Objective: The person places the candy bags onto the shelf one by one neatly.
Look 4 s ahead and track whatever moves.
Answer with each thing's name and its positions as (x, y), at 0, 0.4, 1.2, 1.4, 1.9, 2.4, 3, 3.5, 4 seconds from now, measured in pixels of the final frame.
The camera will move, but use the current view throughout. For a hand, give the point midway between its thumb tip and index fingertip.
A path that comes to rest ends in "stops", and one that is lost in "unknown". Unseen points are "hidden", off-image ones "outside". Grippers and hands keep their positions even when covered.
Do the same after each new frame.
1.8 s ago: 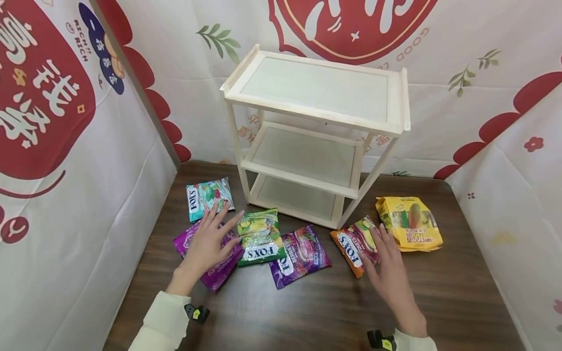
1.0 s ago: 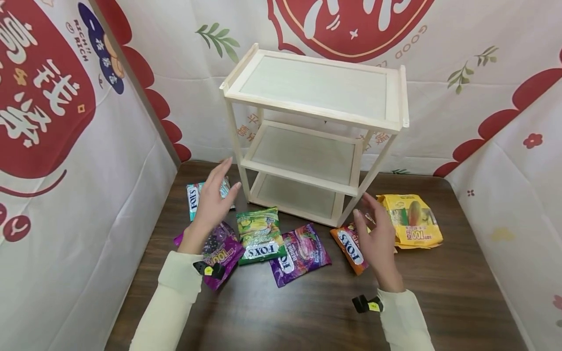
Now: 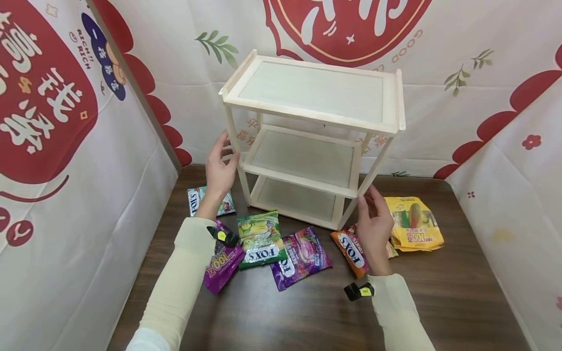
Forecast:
left hand: (244, 140) (246, 146) (247, 152) (248, 153) (250, 153) stops
right hand: (372, 190) (369, 192) (367, 187) (368, 184) (369, 179) (370, 175) (371, 173) stops

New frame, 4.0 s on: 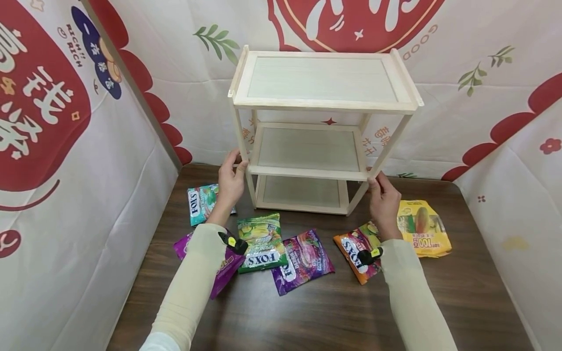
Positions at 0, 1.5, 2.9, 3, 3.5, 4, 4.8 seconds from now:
purple grape candy bag: (224, 261) (224, 261) (211, 257) (211, 258) (215, 258) (215, 257) (222, 253)
left hand: (256, 155) (251, 132) (214, 222) (210, 225) (209, 237) (212, 242) (238, 237)
right hand: (379, 173) (422, 95) (399, 103) (400, 105) stops

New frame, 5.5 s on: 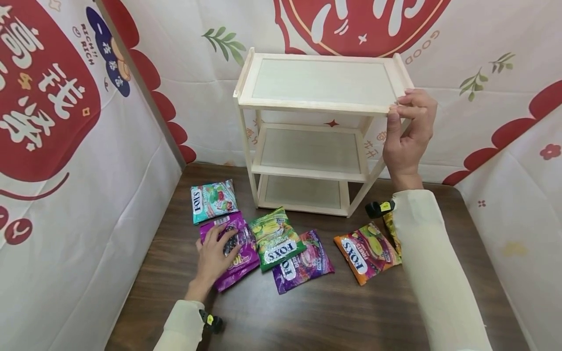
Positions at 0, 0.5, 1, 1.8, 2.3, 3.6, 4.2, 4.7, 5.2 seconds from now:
purple grape candy bag: (228, 251) (226, 254) (220, 247) (213, 242) stops
green Fox's candy bag: (277, 238) (277, 238) (277, 238) (277, 238) (278, 237) (264, 234) stops
purple Fox's berries candy bag: (303, 261) (303, 261) (303, 261) (303, 261) (303, 261) (306, 260) (313, 273) (313, 270) (314, 261)
left hand: (247, 239) (244, 246) (237, 239) (247, 233) (301, 255) (311, 278) (339, 293) (344, 282) (344, 271)

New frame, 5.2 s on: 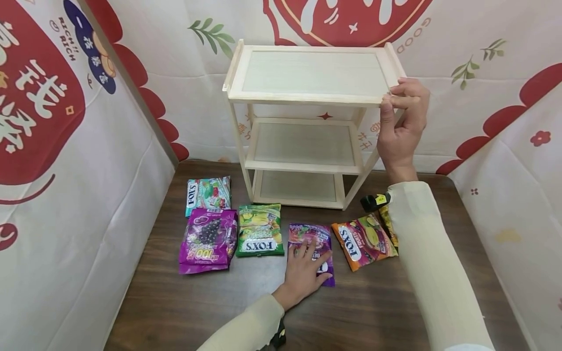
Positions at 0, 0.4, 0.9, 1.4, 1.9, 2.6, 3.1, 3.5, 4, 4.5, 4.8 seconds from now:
green Fox's candy bag: (260, 230) (260, 230) (260, 230) (265, 241) stops
left hand: (341, 264) (325, 254) (289, 235) (294, 249) (281, 244) (272, 240) (273, 240) (272, 239) stops

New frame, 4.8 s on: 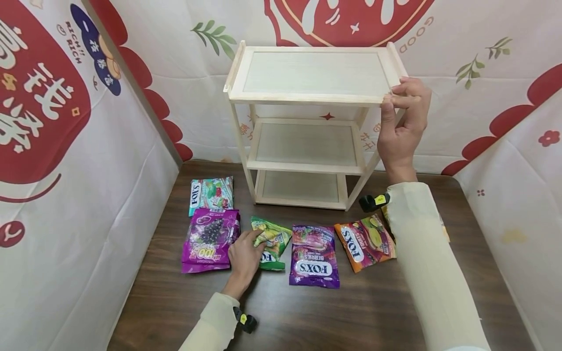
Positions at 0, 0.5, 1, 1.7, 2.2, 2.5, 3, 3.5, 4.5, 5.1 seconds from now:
green Fox's candy bag: (269, 243) (271, 234) (265, 216) (259, 193) (257, 182) (253, 174) (247, 151) (236, 112) (262, 64) (275, 51)
left hand: (273, 235) (273, 227) (266, 211) (261, 187) (255, 176) (250, 168) (241, 145) (231, 106) (261, 50) (270, 32)

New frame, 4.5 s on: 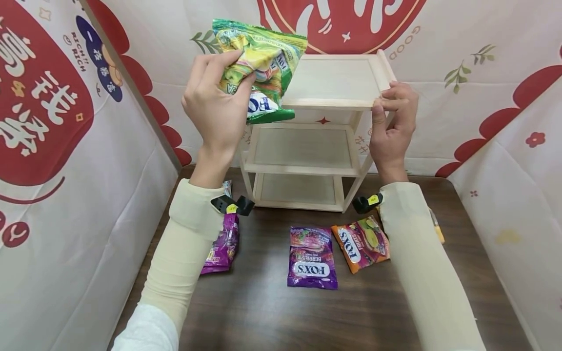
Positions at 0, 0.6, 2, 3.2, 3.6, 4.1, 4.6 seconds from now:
green Fox's candy bag: (257, 71) (270, 58) (278, 72) (277, 70) (276, 70) (275, 73) (270, 72)
left hand: (256, 58) (265, 41) (269, 57) (300, 80) (302, 82) (306, 92) (300, 87)

